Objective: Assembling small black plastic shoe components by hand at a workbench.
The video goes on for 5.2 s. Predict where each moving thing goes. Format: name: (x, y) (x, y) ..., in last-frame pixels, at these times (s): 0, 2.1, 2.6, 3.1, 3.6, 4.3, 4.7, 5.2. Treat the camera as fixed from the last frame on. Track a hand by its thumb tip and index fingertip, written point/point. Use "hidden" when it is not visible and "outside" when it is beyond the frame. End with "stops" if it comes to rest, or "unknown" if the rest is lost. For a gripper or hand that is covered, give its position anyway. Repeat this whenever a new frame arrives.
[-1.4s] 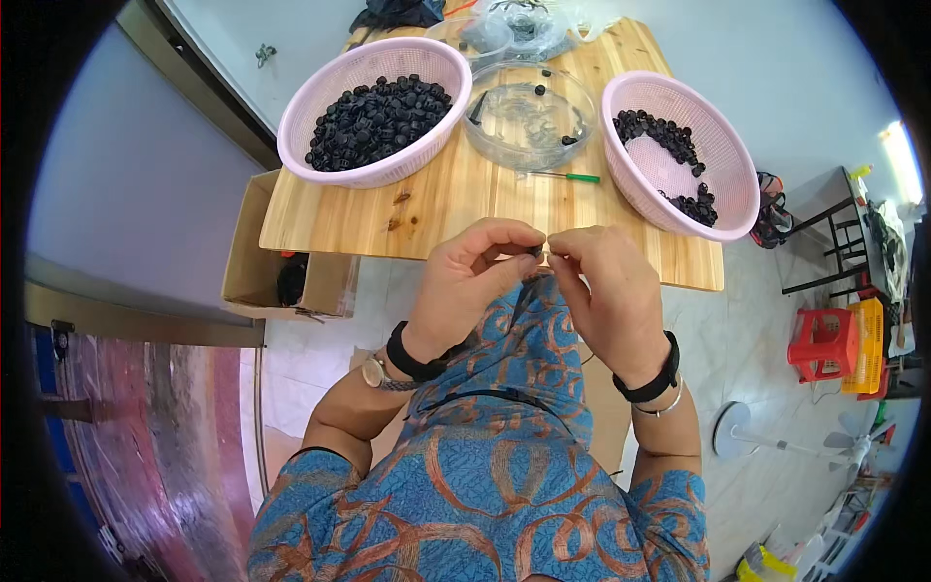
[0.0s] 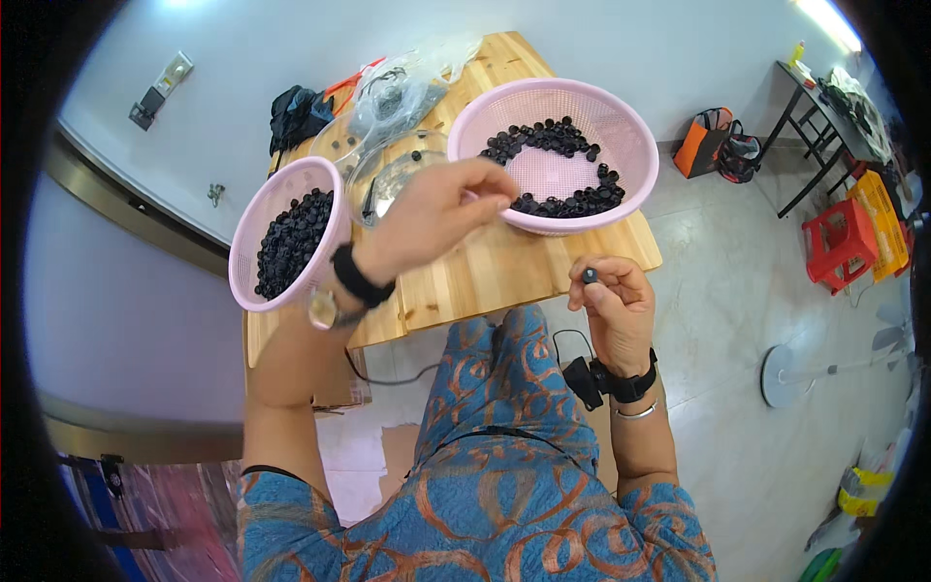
small black plastic button cap: (589, 275) (666, 295) (660, 293) (654, 292) (626, 275) (533, 295) (511, 301) (500, 303)
round black plastic housing: hidden hidden hidden hidden (570, 159) (505, 286) (490, 294) (489, 296)
left hand: (501, 195)/(508, 191) (517, 197)/(524, 188) (516, 196)/(523, 187) (523, 199)/(528, 191) (561, 164)/(570, 158) (491, 295)/(502, 268) (473, 305)/(488, 279) (472, 305)/(484, 279)
right hand: (588, 289)/(593, 266) (678, 308)/(670, 278) (664, 306)/(659, 280) (659, 303)/(656, 282) (630, 288)/(628, 263) (534, 313)/(535, 287) (512, 314)/(516, 287) (504, 316)/(508, 295)

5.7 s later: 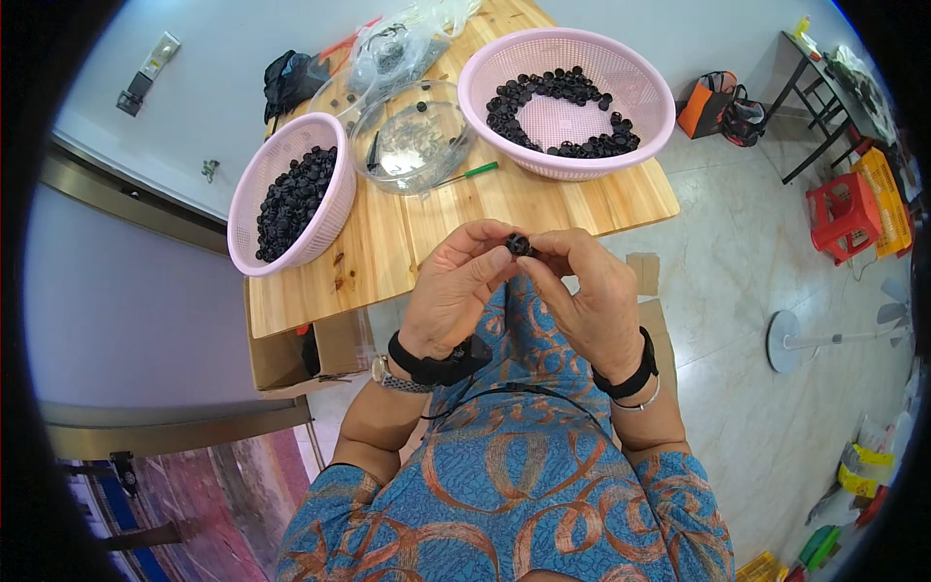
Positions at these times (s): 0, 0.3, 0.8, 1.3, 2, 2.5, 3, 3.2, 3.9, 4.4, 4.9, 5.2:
small black plastic button cap: (531, 250) (529, 259) (530, 269) (529, 290) (518, 282) (454, 256) (425, 262) (362, 241) hidden hidden hidden hidden
round black plastic housing: (516, 244) (520, 253) (524, 268) (527, 292) (515, 282) (453, 257) (424, 263) (361, 242) hidden hidden hidden hidden
left hand: (500, 251)/(506, 228) (504, 262)/(507, 243) (511, 277)/(516, 256) (509, 289)/(513, 281) (496, 280)/(508, 272) (435, 263)/(446, 235) (409, 271)/(418, 248) (353, 255)/(353, 233) (320, 97)/(325, 93) (360, 121)/(367, 118) (363, 123)/(367, 121) (367, 112)/(370, 111)
right hand: (531, 263)/(542, 243) (533, 274)/(546, 257) (536, 285)/(545, 268) (533, 317)/(533, 274) (527, 317)/(524, 273) (464, 274)/(461, 243) (434, 279)/(432, 250) (442, 281)/(438, 250) (472, 266)/(473, 251) (487, 256)/(488, 242) stops

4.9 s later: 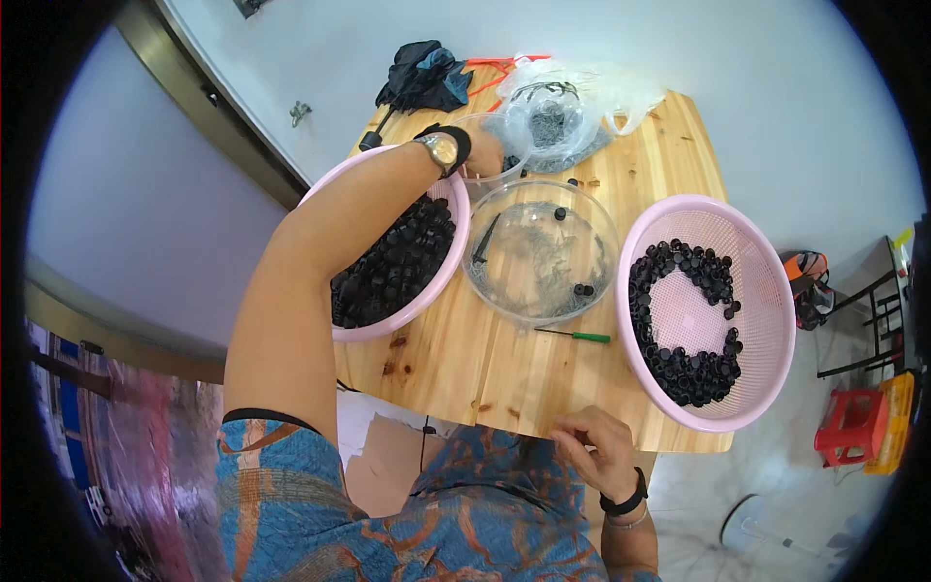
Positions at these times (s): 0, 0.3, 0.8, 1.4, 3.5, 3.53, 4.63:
small black plastic button cap: hidden hidden (499, 138) (396, 280) (500, 417) (502, 415) (476, 409)
left hand: (486, 181)/(490, 177) (496, 169)/(498, 168) (497, 150)/(513, 138) (402, 302)/(424, 287) (481, 424)/(499, 401) (481, 423)/(499, 400) (463, 409)/(477, 399)
right hand: (555, 437)/(563, 426) (551, 437)/(560, 428) (535, 388)/(542, 374) (527, 266)/(526, 261) (530, 432)/(527, 415) (535, 428)/(531, 409) (562, 230)/(566, 219)

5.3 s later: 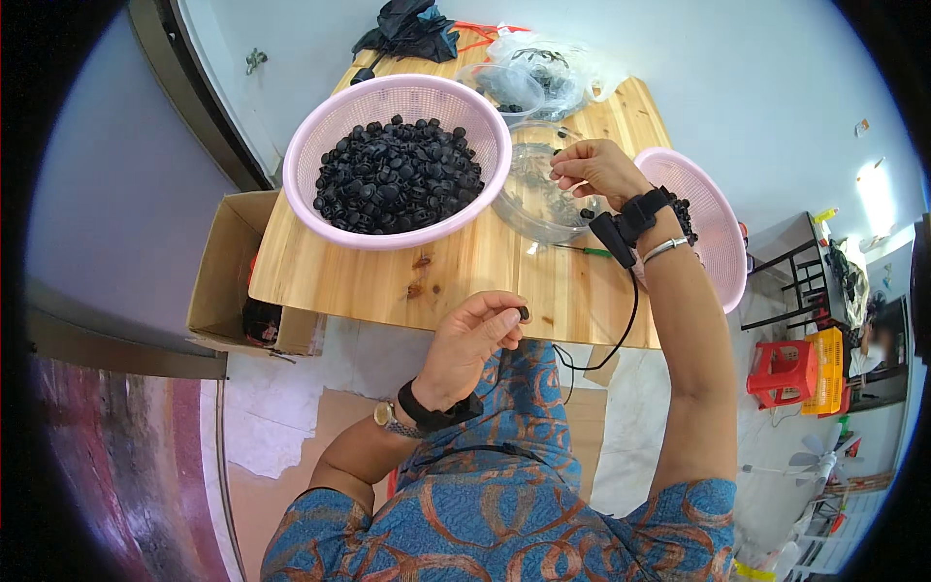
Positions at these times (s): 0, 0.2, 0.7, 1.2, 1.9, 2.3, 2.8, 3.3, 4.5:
small black plastic button cap: (522, 313) (526, 312) (543, 285) (562, 305) (591, 315) (600, 328) (626, 328) (707, 354) (717, 367)
tiny metal spring: (551, 169) (553, 165) (556, 263) (585, 316) (601, 320) (613, 322) (626, 325) (707, 352) (717, 367)
left hand: (509, 316)/(520, 304) (515, 315)/(525, 302) (527, 294)/(537, 271) (544, 305)/(555, 291) (572, 315)/(586, 299) (585, 324)/(601, 311) (612, 325)/(622, 318) (682, 251)/(684, 242) (637, 195)/(634, 195)
right hand: (557, 166)/(556, 167) (562, 164)/(561, 165) (584, 273)/(574, 265) (605, 321)/(598, 310) (611, 329)/(617, 322) (614, 337)/(624, 329) (625, 340)/(636, 319) (701, 362)/(713, 343) (714, 376)/(721, 357)

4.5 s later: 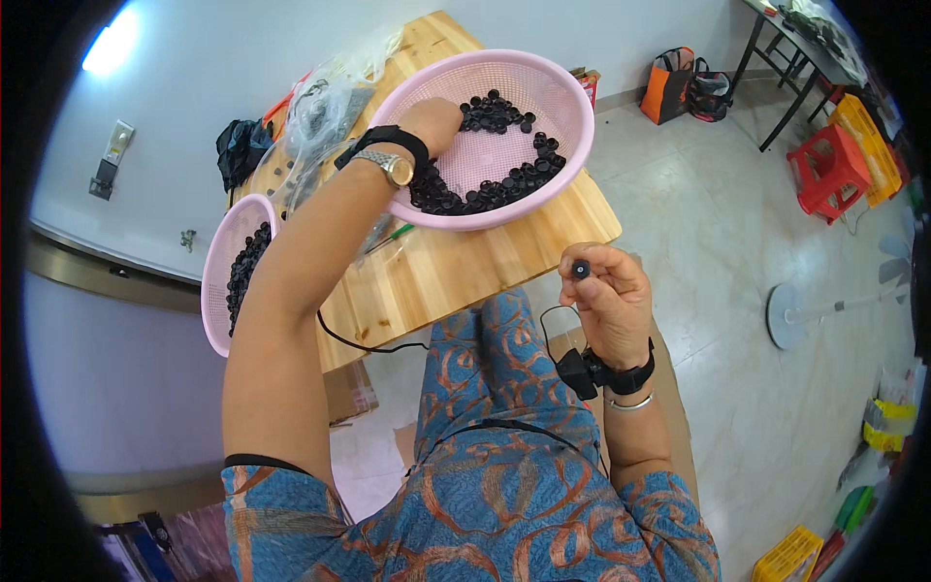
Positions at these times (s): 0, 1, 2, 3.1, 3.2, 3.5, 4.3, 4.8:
small black plastic button cap: (580, 269) (562, 286) (542, 293) (527, 314) (529, 314) (512, 313) (411, 348) (396, 352)
tiny metal spring: (580, 269) (564, 285) (542, 293) (527, 314) (529, 314) (512, 312) (403, 348) (390, 350)
round black plastic housing: hidden (473, 303) (444, 331) (421, 339) (422, 340) (411, 338) (402, 340) (395, 333)
left hand: (442, 130)/(446, 130) (461, 315)/(468, 287) (435, 343)/(440, 320) (413, 349)/(418, 325) (412, 350)/(418, 325) (401, 349)/(406, 322) (383, 350)/(396, 322) (377, 346)/(391, 317)
right hand: (582, 285)/(581, 252) (584, 295)/(561, 268) (555, 307)/(531, 275) (539, 326)/(522, 295) (539, 325)/(522, 294) (523, 327)/(510, 300) (417, 358)/(413, 337) (405, 365)/(402, 345)

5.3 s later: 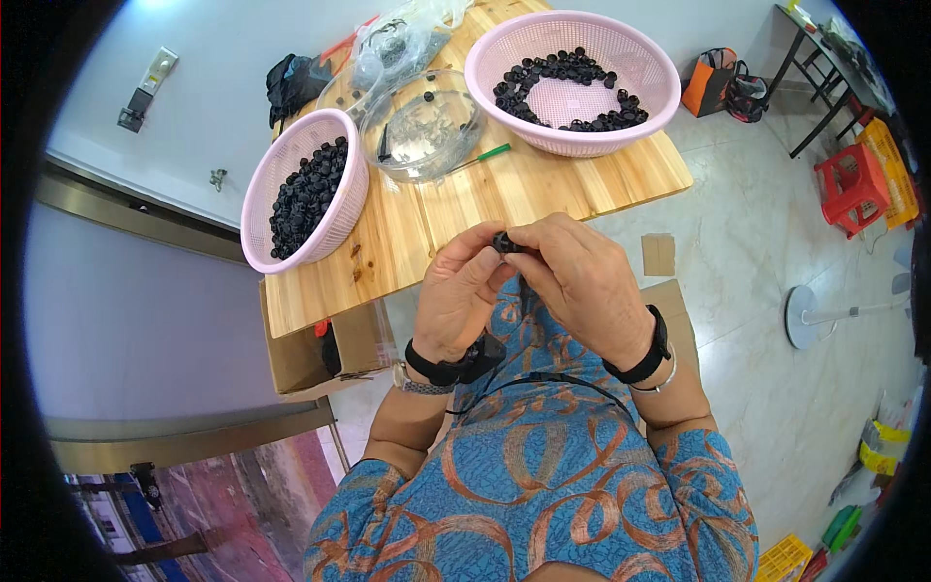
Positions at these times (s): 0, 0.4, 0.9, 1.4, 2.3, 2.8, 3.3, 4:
small black plastic button cap: (516, 247) (524, 249) (521, 264) (519, 288) (523, 280) (489, 267) (492, 271) (505, 268)
round black plastic housing: (502, 242) (513, 248) (517, 263) (516, 288) (521, 280) (485, 268) (487, 273) (500, 268)
left hand: (484, 253)/(498, 225) (495, 257)/(505, 229) (504, 272)/(515, 248) (505, 291)/(519, 273) (501, 278)/(519, 272) (465, 272)/(479, 258) (485, 285)/(486, 259) (492, 280)/(494, 257)
right hand: (525, 262)/(526, 241) (530, 265)/(535, 245) (531, 276)/(540, 257) (530, 304)/(518, 271) (528, 292)/(531, 271) (498, 294)/(493, 260) (503, 282)/(502, 261) (516, 288)/(511, 264)

